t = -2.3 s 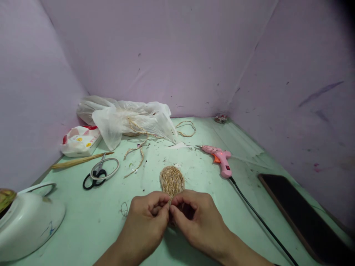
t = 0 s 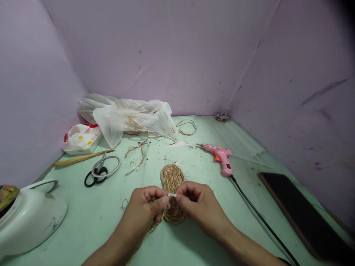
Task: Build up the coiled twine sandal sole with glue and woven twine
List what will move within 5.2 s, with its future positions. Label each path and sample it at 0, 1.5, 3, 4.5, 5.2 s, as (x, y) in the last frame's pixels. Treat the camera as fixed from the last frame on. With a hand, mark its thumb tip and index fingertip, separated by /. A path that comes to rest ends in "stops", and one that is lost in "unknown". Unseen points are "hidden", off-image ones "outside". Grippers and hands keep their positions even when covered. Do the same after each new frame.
braided twine strand: (152, 229) (148, 249) (169, 253) (204, 238) (204, 238)
braided twine strand: hidden hidden hidden (178, 209) (187, 203)
small white tape backing strip: (172, 195) (188, 181) hidden hidden hidden
left hand: (172, 197)/(170, 204) (175, 218)/(171, 221) (175, 222)/(171, 223) (142, 173)/(140, 171) (125, 170)/(124, 169)
right hand: (178, 199)/(177, 202) (194, 180)/(194, 184) (175, 201)/(178, 217) (187, 181)/(188, 188) (205, 206)/(202, 213)

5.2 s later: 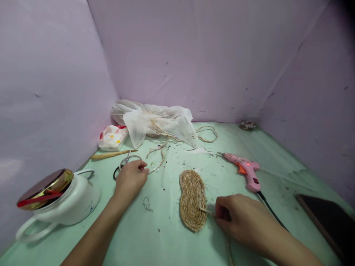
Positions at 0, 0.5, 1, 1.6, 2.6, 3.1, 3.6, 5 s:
braided twine strand: (207, 211) (209, 216) (212, 194) (231, 241) (217, 217) (201, 204) (192, 213) (204, 195)
thin white tape roll: (130, 161) (130, 161) (130, 161) (130, 161) (146, 156) (180, 181) (181, 185) (192, 193)
left hand: (148, 169)/(147, 168) (147, 173)/(149, 174) (197, 214)/(194, 221) (186, 210)/(189, 216) (152, 170)/(151, 172) (186, 197)/(184, 205) (189, 202)/(189, 208) (191, 210)/(195, 217)
right hand: (228, 219)/(224, 225) (223, 225)/(222, 227) (218, 176)/(205, 174) (212, 189)/(217, 203) (212, 187)/(215, 204) (207, 207)/(199, 208) (201, 216)/(192, 217) (205, 197)/(202, 203)

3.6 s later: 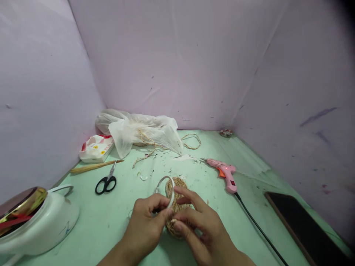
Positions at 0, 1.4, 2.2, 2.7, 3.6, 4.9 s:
braided twine strand: (174, 221) (185, 202) hidden hidden (178, 212) (179, 214)
thin white tape roll: (164, 194) (174, 201) (174, 201) (129, 177) stops
left hand: (172, 210)/(172, 216) (175, 217)/(178, 224) (167, 204)/(168, 213) (165, 201)/(169, 202) (169, 210)/(167, 222) (178, 214)/(175, 224)
right hand: (182, 222)/(174, 224) (187, 203)/(184, 210) (186, 211)/(191, 226) (183, 210)/(187, 223) (177, 217)/(174, 221) (177, 218)/(176, 217)

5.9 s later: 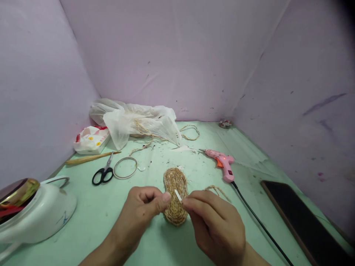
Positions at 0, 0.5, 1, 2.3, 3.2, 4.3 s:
braided twine strand: (217, 190) (209, 188) (224, 203) (238, 234) (206, 249) (184, 224)
short piece of white tape: (178, 195) (171, 199) (175, 209) (172, 201) (174, 203) (175, 202)
left hand: (172, 195)/(164, 211) (172, 210)/(172, 215) (173, 211)/(175, 223) (176, 202)/(175, 211) (178, 209)/(174, 216) (176, 202)/(177, 213)
right hand: (193, 206)/(182, 206) (185, 217)/(170, 218) (173, 212)/(176, 217) (172, 211)/(170, 205) (173, 208)/(174, 202) (174, 204)/(176, 208)

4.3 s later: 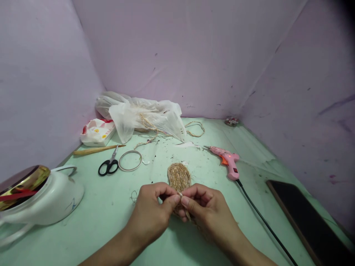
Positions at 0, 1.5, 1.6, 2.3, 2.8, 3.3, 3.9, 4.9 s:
braided twine strand: (189, 216) (180, 200) (194, 250) (213, 237) (178, 229) (158, 233) (164, 232) (182, 244)
short piece of white tape: (180, 195) (178, 192) (178, 194) (179, 195) (174, 191) (176, 191) (178, 191) (179, 197)
left hand: (181, 196)/(181, 206) (182, 195)/(178, 196) (182, 197)/(177, 196) (182, 195)/(178, 199) (180, 196)/(176, 201) (184, 209)/(177, 217) (180, 197)/(175, 201) (177, 202)/(181, 215)
right hand: (179, 197)/(181, 201) (181, 201)/(177, 200) (180, 202)/(177, 202) (178, 200)/(180, 200) (180, 193)/(179, 193) (180, 200)/(183, 211) (184, 189)/(183, 194) (181, 199)/(175, 206)

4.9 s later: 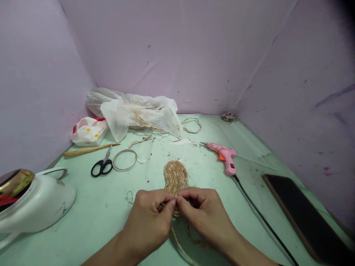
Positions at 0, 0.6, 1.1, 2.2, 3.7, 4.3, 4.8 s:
braided twine strand: (179, 245) (169, 238) (175, 206) (175, 203) (175, 205) (176, 207) (160, 235)
left hand: (174, 201)/(178, 214) (176, 199)/(175, 206) (177, 198)/(179, 209) (175, 198)/(178, 208) (172, 202)/(177, 216) (178, 198)/(179, 212) (179, 202)/(175, 209)
right hand: (177, 198)/(171, 206) (179, 200)/(177, 208) (178, 199)/(171, 210) (179, 201)/(175, 211) (178, 202)/(175, 209) (179, 201)/(178, 208) (180, 204)/(178, 209)

